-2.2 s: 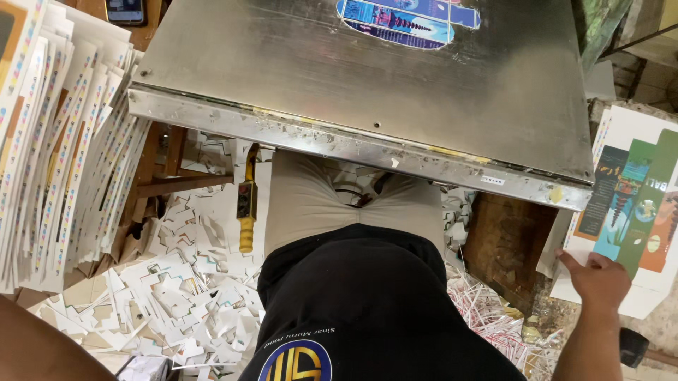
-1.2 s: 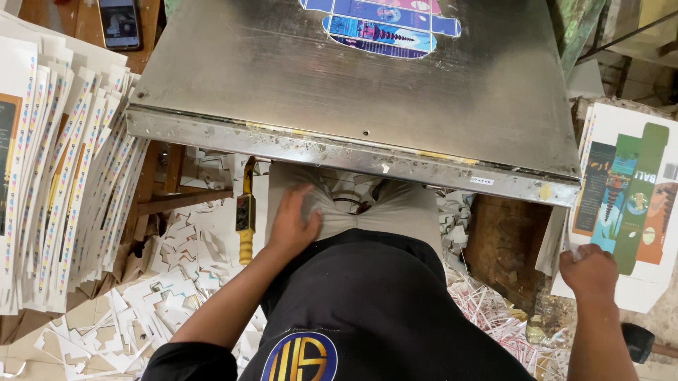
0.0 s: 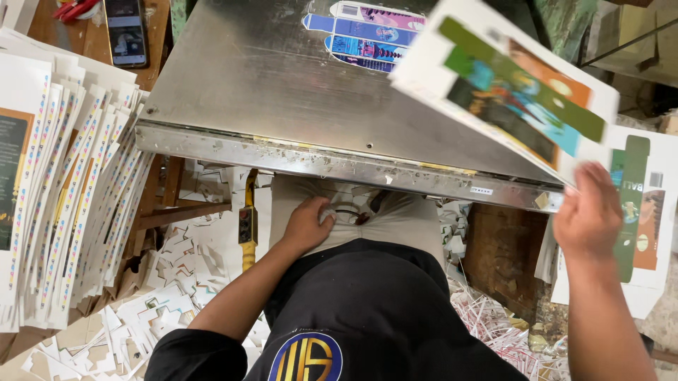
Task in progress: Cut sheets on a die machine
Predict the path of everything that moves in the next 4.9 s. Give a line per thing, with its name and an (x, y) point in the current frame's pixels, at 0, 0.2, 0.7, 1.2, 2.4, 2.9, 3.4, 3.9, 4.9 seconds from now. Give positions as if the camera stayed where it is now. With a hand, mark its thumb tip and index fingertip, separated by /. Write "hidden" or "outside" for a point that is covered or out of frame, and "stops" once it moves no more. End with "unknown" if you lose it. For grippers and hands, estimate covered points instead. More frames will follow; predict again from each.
printed carton sheet: (511, 93) (404, 65) (377, 40) (376, 41) (383, 42) (383, 42) (383, 42) (383, 42) outside
printed carton sheet: (634, 222) (634, 222) (634, 222) (634, 222) (634, 222) (634, 222) (632, 219) outside hidden
left hand: (333, 216)/(329, 203) (325, 221)/(322, 204) (266, 249)/(258, 234) (246, 255)/(255, 261) (250, 225)/(232, 232) (306, 216)/(291, 201) (343, 220)/(336, 199) (415, 88)/(405, 63) outside
right hand: (579, 189)/(580, 171) (483, 128)/(480, 108) (452, 97)/(457, 67) (448, 96)/(460, 65) (400, 127)/(425, 86) (570, 243)/(588, 260) (567, 256)/(579, 256) (675, 250)/(676, 234) (524, 134)/(547, 102)

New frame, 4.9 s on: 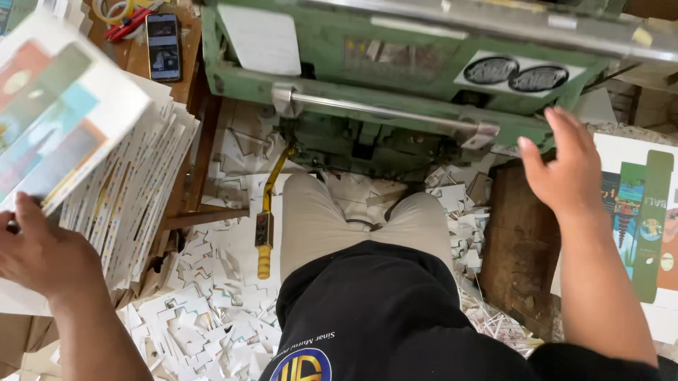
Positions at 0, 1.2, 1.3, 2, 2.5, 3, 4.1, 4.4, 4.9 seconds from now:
printed carton sheet: (48, 127) (47, 181) (47, 181) hidden hidden hidden hidden hidden hidden
printed carton sheet: hidden (393, 23) (386, 47) (138, 128) (42, 168) (42, 168) (42, 168) hidden hidden
printed carton sheet: (638, 217) (647, 123) (561, 86) (397, 20) hidden hidden (219, 145) (103, 135) (48, 95)
printed carton sheet: hidden (620, 209) (620, 209) (620, 209) (620, 209) (655, 202) (394, 35) hidden hidden
left hand: (34, 214)/(24, 193) (392, 79)/(385, 52) (385, 100)/(366, 60) (97, 184)/(106, 178) (151, 179)/(100, 170) (356, 156)/(351, 126) (165, 215)/(170, 179) (58, 192)/(51, 183) (31, 169)/(17, 147)
right hand: (526, 141)/(549, 111) (651, 245)/(663, 226) (596, 208)/(605, 184) (477, 95)/(490, 62) (564, 270)/(590, 296) (622, 274)/(615, 286) (463, 97)/(475, 68) (564, 184)/(588, 175) (584, 265)/(592, 270)

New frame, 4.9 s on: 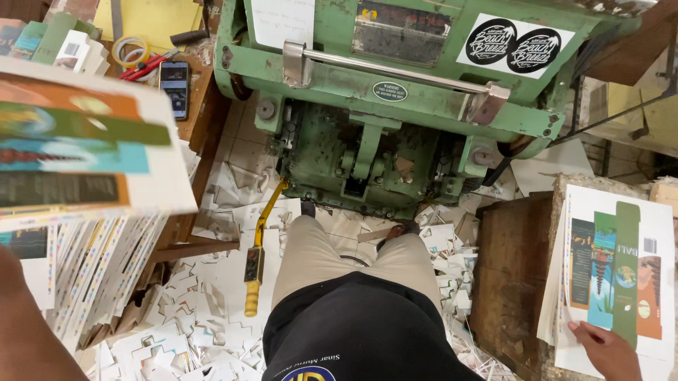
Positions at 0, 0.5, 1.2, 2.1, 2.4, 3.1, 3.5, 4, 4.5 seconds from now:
printed carton sheet: (74, 143) (46, 199) (46, 199) hidden hidden hidden hidden hidden hidden
printed carton sheet: hidden hidden (311, 207) (41, 204) (41, 204) (41, 204) (41, 204) hidden hidden
printed carton sheet: (617, 277) (647, 243) (386, 116) hidden hidden (353, 198) (194, 190) (26, 211) (26, 211)
printed carton sheet: hidden (606, 261) (606, 261) (606, 261) (641, 281) (404, 147) (392, 86) hidden hidden
printed carton sheet: hidden hidden hidden hidden (612, 273) (612, 273) (612, 273) (612, 273) (628, 288)
left hand: (43, 207)/(34, 186) (178, 174)/(146, 160) (260, 254)/(272, 236) (255, 206)/(234, 179) (364, 215)/(361, 186) (348, 257)/(343, 212) (144, 256)/(151, 233) (113, 226)/(71, 224) (345, 210)/(339, 178)
right hand: (570, 318)/(579, 323) (651, 324)/(635, 336) (443, 164)/(436, 153) (562, 320)/(574, 324) (598, 325)/(596, 324) (452, 204)/(454, 194) (447, 128)/(458, 103) (562, 304)/(581, 343) (582, 321)/(584, 325)

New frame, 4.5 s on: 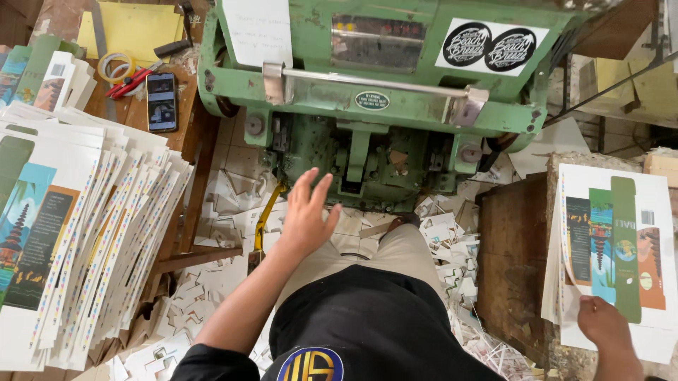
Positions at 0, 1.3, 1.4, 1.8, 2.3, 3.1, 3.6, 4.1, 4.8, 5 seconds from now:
printed carton sheet: hidden (34, 202) (20, 222) (24, 228) (24, 228) (24, 228) hidden hidden hidden hidden
printed carton sheet: (617, 254) hidden hidden hidden hidden (294, 210) (15, 229) (25, 227) stops
printed carton sheet: hidden (616, 249) (616, 249) (616, 249) (661, 228) (366, 114) hidden hidden (362, 103) (344, 190)
printed carton sheet: hidden hidden hidden hidden (606, 241) (606, 241) (606, 241) (606, 241) (517, 120) (384, 133)
left hand: (338, 205)/(329, 174) (39, 280)/(32, 251) (46, 274)/(36, 265) (210, 206)/(173, 187) (365, 174)/(359, 148) (258, 261)/(274, 243) (41, 274)/(26, 261) (364, 361)/(383, 297) (372, 165)/(364, 120) (358, 246)/(349, 193)
right hand: (585, 294)/(588, 298) (473, 156)/(485, 128) (508, 190)/(521, 170) (556, 291)/(575, 297) (644, 302)/(643, 308) (426, 159)/(421, 146) (524, 190)/(543, 176) (565, 291)/(577, 295) (554, 231)/(560, 207) (445, 185)/(443, 170)

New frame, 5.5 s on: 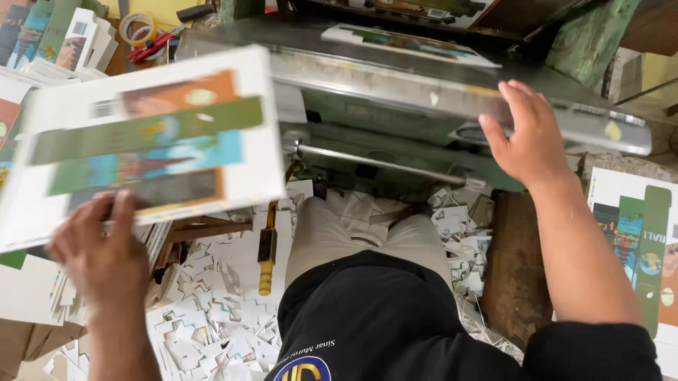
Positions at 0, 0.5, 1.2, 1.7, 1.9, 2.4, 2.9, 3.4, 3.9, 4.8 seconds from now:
printed carton sheet: (146, 143) (35, 195) (35, 195) (35, 195) (35, 195) hidden hidden hidden hidden hidden
printed carton sheet: (411, 45) hidden hidden (362, 187) (300, 190) (40, 196) (43, 192) (43, 192) (43, 192) hidden
printed carton sheet: (639, 249) (639, 249) outside (402, 112) (397, 91) (401, 78) (406, 63) (412, 46) (352, 193) (27, 181)
printed carton sheet: hidden hidden (643, 248) (643, 248) (643, 248) (643, 248) (643, 248) outside (398, 106) hidden
left hand: (118, 220)/(134, 200) (147, 201)/(100, 192) (405, 161)/(404, 128) (342, 237)/(338, 212) (255, 250)/(268, 226) (85, 234)/(44, 241) (287, 176)/(266, 145) (405, 129)/(399, 101) (314, 239)/(322, 220) (82, 245)/(23, 226)
right hand: (486, 119)/(501, 85) (562, 296)/(588, 330) (667, 298)/(642, 308) (457, 174)/(458, 163) (456, 146)/(457, 128) (557, 213)/(580, 205) (583, 300)/(592, 309) (665, 287)/(656, 283) (448, 166)/(452, 150) (567, 301)/(589, 314)

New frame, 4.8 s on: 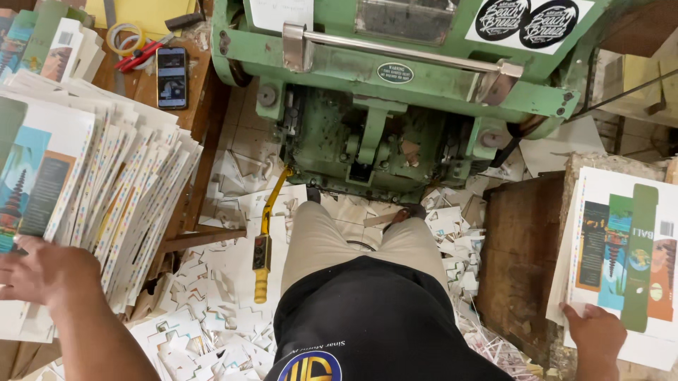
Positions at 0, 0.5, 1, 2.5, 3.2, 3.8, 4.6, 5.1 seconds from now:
printed carton sheet: (16, 196) (33, 201) (33, 201) hidden hidden hidden hidden hidden
printed carton sheet: hidden hidden (343, 99) (36, 200) (36, 200) hidden hidden hidden
printed carton sheet: (627, 259) (654, 249) (462, 115) hidden (330, 110) (100, 149) (33, 201) (33, 201)
printed carton sheet: hidden (624, 257) (624, 257) (624, 257) (439, 124) hidden hidden (396, 69)
printed carton sheet: hidden hidden hidden hidden (618, 222) (618, 222) (628, 255) (606, 149)
left hand: (73, 260)/(12, 241) (308, 173)/(287, 142) (379, 174)/(365, 133) (315, 178)/(301, 148) (366, 191)/(353, 153) (41, 234)/(44, 220) (302, 173)/(284, 142) (389, 128)/(377, 96)
right hand: (562, 300)/(583, 312) (630, 309)/(631, 317) (519, 206)/(518, 188) (567, 298)/(582, 309) (503, 198)/(504, 180) (474, 94)/(488, 59) (584, 297)/(589, 306) (618, 263)/(630, 245)

